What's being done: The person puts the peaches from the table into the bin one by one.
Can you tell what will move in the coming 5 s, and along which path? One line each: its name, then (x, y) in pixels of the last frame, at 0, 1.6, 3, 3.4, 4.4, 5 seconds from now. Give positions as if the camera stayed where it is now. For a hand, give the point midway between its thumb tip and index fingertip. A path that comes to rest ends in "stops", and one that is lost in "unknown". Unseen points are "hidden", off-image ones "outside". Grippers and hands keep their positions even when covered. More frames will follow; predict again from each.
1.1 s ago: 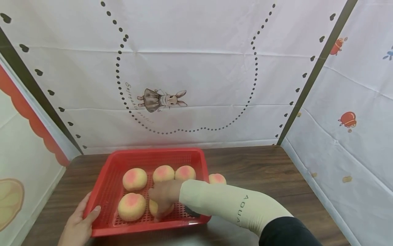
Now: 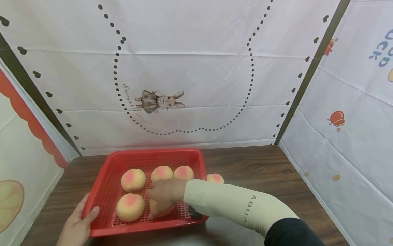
right hand: (142, 208) (162, 179) (201, 177) (194, 182) (193, 183) (198, 179)

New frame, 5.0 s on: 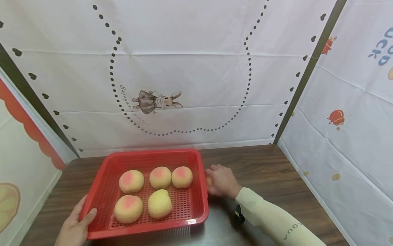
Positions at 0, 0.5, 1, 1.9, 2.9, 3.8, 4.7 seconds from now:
yellow peach with pink blush: (214, 181) (218, 174) (217, 168) (197, 171) (174, 185) (178, 196) (180, 203)
right hand: (197, 180) (201, 173) (199, 167) (179, 171) (161, 188) (165, 205) (166, 211)

